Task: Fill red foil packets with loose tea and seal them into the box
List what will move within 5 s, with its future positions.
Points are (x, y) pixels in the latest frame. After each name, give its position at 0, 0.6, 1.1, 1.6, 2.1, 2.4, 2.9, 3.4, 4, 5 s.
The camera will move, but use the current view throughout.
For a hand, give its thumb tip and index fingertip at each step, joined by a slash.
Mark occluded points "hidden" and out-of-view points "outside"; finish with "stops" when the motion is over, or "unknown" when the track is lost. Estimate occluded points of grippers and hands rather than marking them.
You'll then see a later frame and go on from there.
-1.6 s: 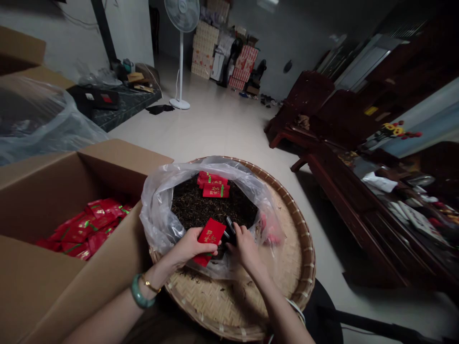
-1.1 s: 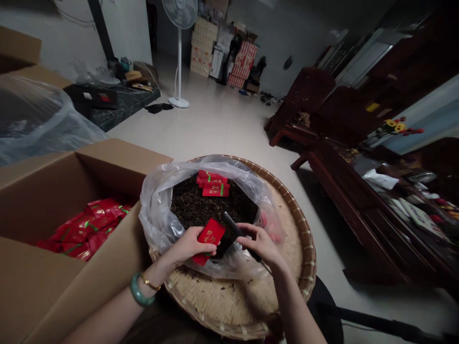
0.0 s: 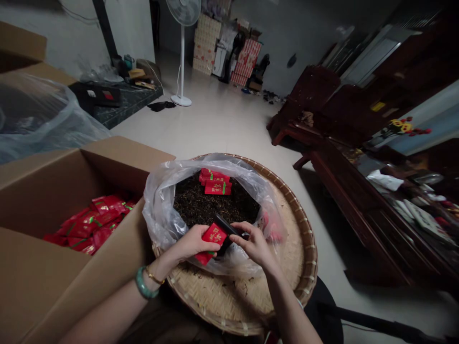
red foil tea packet: (210, 243) (209, 242) (208, 242) (211, 241) (212, 247) (210, 248) (58, 217) hidden hidden hidden
black handheld heat sealer: (232, 229) (231, 229) (231, 230) (237, 228) (238, 229) (239, 230) stops
left hand: (223, 248)/(219, 241) (211, 219)/(219, 233) (211, 221)/(220, 235) (213, 223)/(222, 236) (216, 228)/(224, 238) (215, 229)/(223, 241) (154, 190)/(163, 194) (198, 210)/(206, 211) (200, 212)/(205, 211) (201, 214)/(205, 213)
right hand: (230, 236)/(229, 228) (230, 235)/(230, 227) (228, 236)/(227, 228) (235, 232)/(235, 224) (223, 221)/(221, 224) (221, 218)/(224, 230) (229, 210)/(226, 212) (215, 194)/(215, 182) (215, 193)/(215, 188) (217, 189)/(216, 186)

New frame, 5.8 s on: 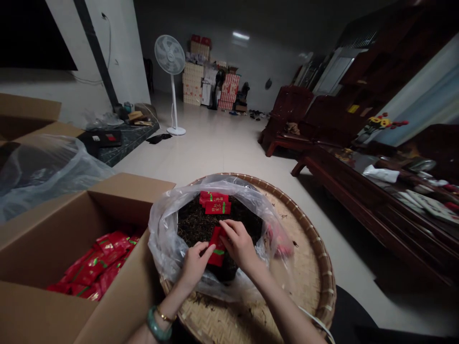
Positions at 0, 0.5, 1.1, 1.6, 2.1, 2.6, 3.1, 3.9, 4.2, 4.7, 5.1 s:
red foil tea packet: (218, 246) (217, 250) (216, 246) (218, 255) (220, 251) (212, 244) (209, 243) stops
left hand: (215, 247)/(216, 249) (214, 247)/(215, 246) (213, 244)/(213, 240) (207, 237)/(216, 245) (213, 259)/(222, 241) (210, 252)/(212, 237) (209, 251)/(209, 236) stops
right hand: (224, 235)/(218, 220) (227, 237)/(225, 238) (228, 245)/(226, 247) (230, 247)/(215, 258) (227, 242)/(215, 255) (224, 227)/(221, 221) (213, 231)/(209, 216) (218, 222)/(214, 218) (215, 229)/(214, 216) (223, 220)/(222, 215) (236, 215)/(231, 213)

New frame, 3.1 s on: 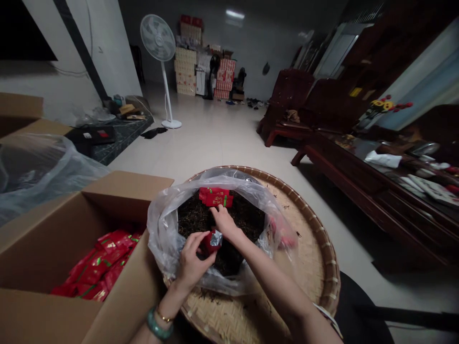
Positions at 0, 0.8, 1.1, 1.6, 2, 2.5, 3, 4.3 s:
handful of loose tea leaves: hidden hidden hidden hidden (232, 215) (236, 222) (236, 224) hidden
right hand: (215, 227)/(210, 212) (220, 217)/(215, 213) (217, 224)/(215, 212) (224, 216)/(224, 210) (238, 211)/(232, 209) (238, 212)/(233, 207) (244, 209)/(233, 208) (222, 243)/(214, 234)

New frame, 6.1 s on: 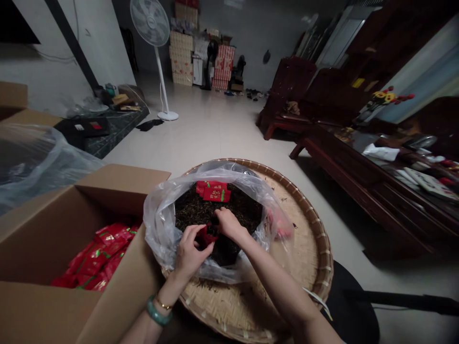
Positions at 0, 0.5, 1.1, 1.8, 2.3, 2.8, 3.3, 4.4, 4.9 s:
red foil tea packet: (206, 236) (206, 236) (206, 235) (205, 235) (204, 236) (207, 237) (206, 238) (206, 237) (217, 236)
left hand: (209, 240)/(205, 227) (209, 240)/(206, 227) (209, 239)/(205, 227) (210, 240)/(206, 226) (209, 242)/(207, 227) (211, 244)/(209, 229) (210, 242)/(206, 230) (212, 245)/(205, 227) (216, 246)/(218, 236)
right hand: (218, 224)/(215, 218) (227, 212)/(228, 210) (222, 223)/(215, 220) (217, 230)/(213, 224) (214, 237)/(209, 234) (218, 233)/(210, 233) (227, 218)/(223, 217) (216, 235)/(215, 238) (228, 236)/(232, 233)

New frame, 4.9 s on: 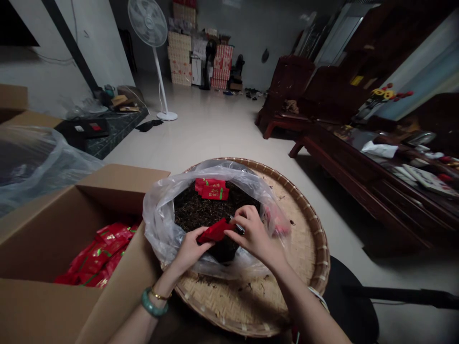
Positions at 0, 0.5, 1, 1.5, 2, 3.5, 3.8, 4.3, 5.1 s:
red foil tea packet: (214, 232) (220, 230) (220, 235) (220, 246) (223, 245) (220, 244) (211, 238) (211, 240) (218, 255)
black handheld heat sealer: (240, 227) (240, 227) (240, 227) (240, 227) (240, 227) (240, 227) (242, 231) (251, 225) (243, 236)
left hand: (213, 242)/(216, 232) (209, 238)/(218, 225) (225, 244)/(227, 234) (212, 242)/(223, 238) (223, 250)/(228, 243) (229, 242)/(225, 238) (221, 238)/(216, 230) (222, 240)/(218, 233) (230, 258)/(228, 249)
right hand: (225, 232)/(228, 229) (230, 233)/(228, 236) (228, 238)/(227, 244) (226, 254)/(225, 256) (221, 252)/(228, 249) (230, 220)/(231, 227) (244, 242)/(243, 227) (252, 236)/(252, 229) (242, 245)/(237, 238)

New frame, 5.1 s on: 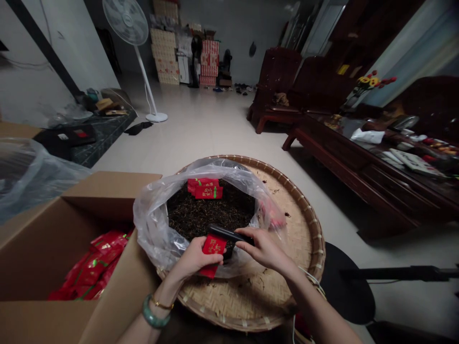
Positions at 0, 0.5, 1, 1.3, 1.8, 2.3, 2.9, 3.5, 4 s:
red foil tea packet: (212, 255) (212, 254) (212, 255) (212, 257) (213, 250) (212, 245) (216, 256) (66, 265) hidden
red foil tea packet: (209, 192) (209, 192) (209, 192) (209, 192) (209, 192) (209, 192) (209, 192) (204, 192) (205, 223)
black handheld heat sealer: (232, 235) (232, 234) (232, 235) (232, 236) (231, 233) (243, 223) hidden hidden hidden
left hand: (225, 257)/(223, 248) (225, 255)/(221, 247) (214, 224)/(218, 223) (216, 225)/(220, 225) (224, 244)/(222, 235) (223, 245)/(220, 239) (230, 254)/(225, 251) (153, 243)/(160, 210) (201, 220)/(201, 217)
right hand: (236, 242)/(231, 236) (236, 243)/(231, 235) (234, 243)/(231, 240) (230, 241)/(226, 239) (229, 237)/(225, 237) (241, 229)/(243, 226) (217, 228)/(220, 236) (211, 199)/(210, 188) (207, 220)/(207, 214)

